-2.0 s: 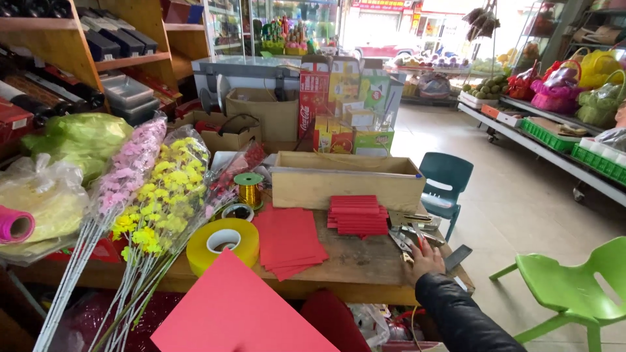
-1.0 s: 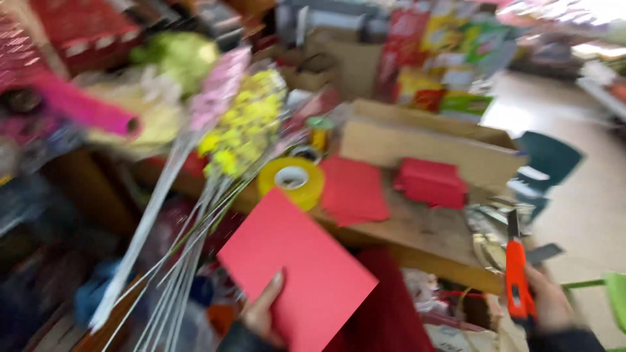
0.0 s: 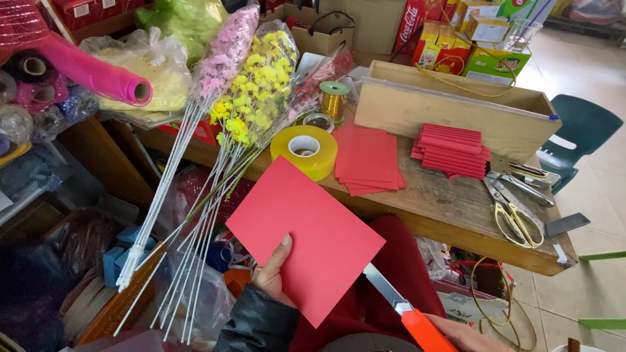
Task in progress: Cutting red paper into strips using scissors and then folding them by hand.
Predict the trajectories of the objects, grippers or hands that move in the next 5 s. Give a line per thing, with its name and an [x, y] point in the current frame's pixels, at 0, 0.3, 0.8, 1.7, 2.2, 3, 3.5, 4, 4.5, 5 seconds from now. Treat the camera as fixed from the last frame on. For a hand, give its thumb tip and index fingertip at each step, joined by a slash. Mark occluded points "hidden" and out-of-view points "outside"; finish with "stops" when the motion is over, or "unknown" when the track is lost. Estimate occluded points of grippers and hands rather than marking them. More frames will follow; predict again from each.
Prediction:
orange utility knife: [416, 323] [427, 320] [424, 324] [435, 340] [434, 346] [436, 348] [436, 348] [433, 341] [435, 334] [427, 323]
large folded red paper sheet: [305, 238] [306, 236] [307, 238] [307, 240] [313, 246] [310, 249] [312, 251] [322, 257] [321, 256] [326, 260]
left hand: [288, 240]/[283, 226] [289, 243]/[286, 224] [290, 250]/[287, 227] [294, 253]/[293, 231] [300, 258]/[299, 235] [297, 264]/[295, 241] [303, 267]/[301, 243] [309, 270]/[306, 246] [310, 270]/[307, 246] [314, 274]/[312, 251]
right hand: [425, 339]/[409, 314] [450, 350]/[431, 309] outside/[425, 307] outside/[439, 326] outside/[437, 328] outside/[441, 330] outside/[440, 329] outside/[434, 321] outside/[435, 316] [456, 351]/[431, 307]

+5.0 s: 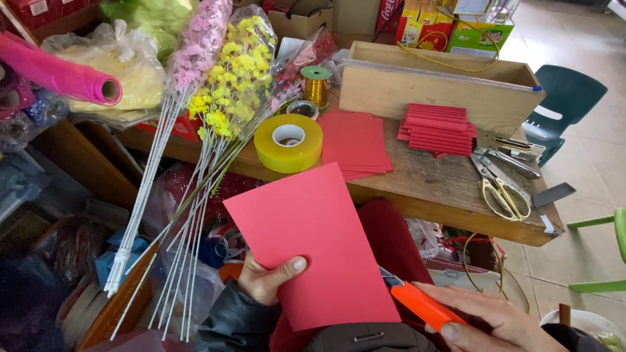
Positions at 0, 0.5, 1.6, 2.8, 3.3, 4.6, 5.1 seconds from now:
orange utility knife: [417, 301] [425, 298] [426, 286] [423, 291] [420, 288] [427, 278] [421, 276]
large folded red paper sheet: [313, 247] [313, 250] [320, 262] [326, 272] [326, 278] stops
left hand: [301, 262]/[298, 239] [301, 263]/[299, 241] [308, 271]/[308, 246] [287, 254]/[288, 235] [290, 257]/[292, 239] [296, 258]/[302, 242] [301, 260]/[306, 244]
right hand: [446, 326]/[420, 285] [453, 318]/[428, 280] [453, 306]/[427, 267] [459, 308]/[428, 271] [455, 309]/[425, 272] [462, 300]/[435, 258] [456, 300]/[427, 254]

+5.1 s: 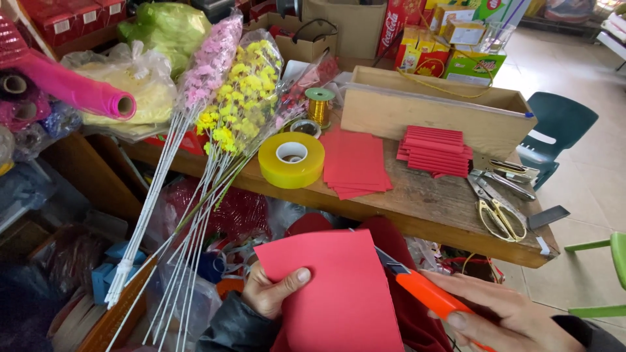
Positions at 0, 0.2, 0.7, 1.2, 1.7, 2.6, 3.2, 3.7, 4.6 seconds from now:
orange utility knife: [423, 291] [423, 286] [442, 279] [424, 248] [418, 208] [502, 196] stops
large folded red paper sheet: [333, 291] [327, 290] [326, 288] [339, 268] [363, 232] [358, 163] hidden hidden hidden
left hand: [305, 273]/[310, 258] [301, 272]/[306, 256] [298, 273]/[303, 256] [311, 243]/[313, 233] [344, 238]/[340, 227] [329, 201]/[317, 194] [331, 177]/[332, 178] [316, 171]/[322, 170] [319, 164]/[327, 170]
right hand: [456, 315]/[428, 270] [458, 312]/[432, 268] [473, 302]/[445, 259] [416, 279]/[415, 252] [405, 230]/[411, 219] [445, 192]/[451, 181] [374, 193]/[388, 163] [382, 169]/[377, 161] [383, 174]/[380, 164]

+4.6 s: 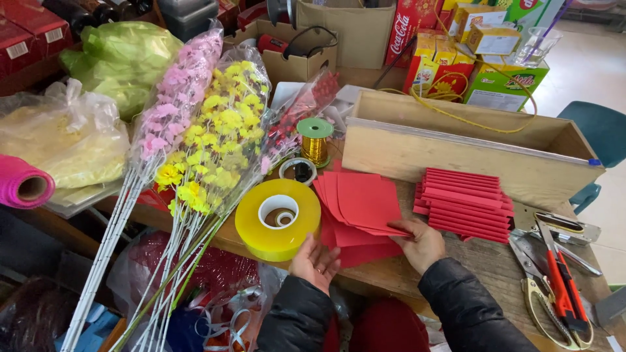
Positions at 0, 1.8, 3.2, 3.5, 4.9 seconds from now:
stack of red paper sheets: [360, 201] [436, 263] [280, 198] [274, 212] [274, 212]
small red paper sheet: [360, 249] [360, 249] [367, 224] [357, 237] hidden
left hand: [310, 235]/[321, 236] [378, 319]/[366, 274] [258, 233]/[252, 221] [241, 252]/[214, 248] [276, 237]/[270, 255]
right hand: [395, 236]/[390, 223] [499, 307]/[511, 287] [349, 262]/[363, 225] [358, 285]/[356, 254] unknown

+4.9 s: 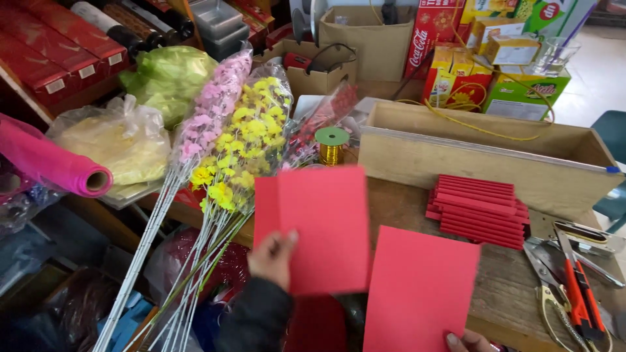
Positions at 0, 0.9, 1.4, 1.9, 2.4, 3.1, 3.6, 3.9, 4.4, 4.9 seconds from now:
small red paper sheet: hidden [385, 257] [386, 232] [390, 226] [392, 225] [394, 223] [387, 229] stops
left hand: [295, 236]/[289, 253] [358, 285]/[351, 275] [378, 272]/[364, 249] [386, 267]/[384, 266] [394, 267]/[389, 254] [405, 285]/[393, 252] [392, 270]/[388, 268] [387, 261]/[385, 267] [405, 288]/[391, 258] [408, 298]/[391, 258]

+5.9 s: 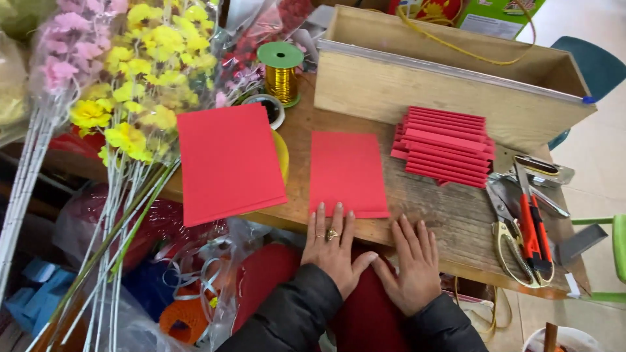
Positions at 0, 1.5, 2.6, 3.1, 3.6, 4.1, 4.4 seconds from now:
small red paper sheet: [347, 174] [348, 174] [324, 174] [325, 173] [327, 171] [344, 173] [346, 172]
left hand: [376, 254]/[352, 211] [386, 256]/[366, 211] [378, 245]/[351, 210] [374, 238]/[348, 207] [363, 239]/[345, 208] [375, 245]/[361, 210] [370, 245]/[366, 209]
right hand: [375, 259]/[393, 222] [378, 257]/[390, 215] [385, 257]/[383, 219] [381, 243]/[379, 213] [361, 211]/[369, 212] [382, 231]/[375, 208] [374, 233]/[370, 210]

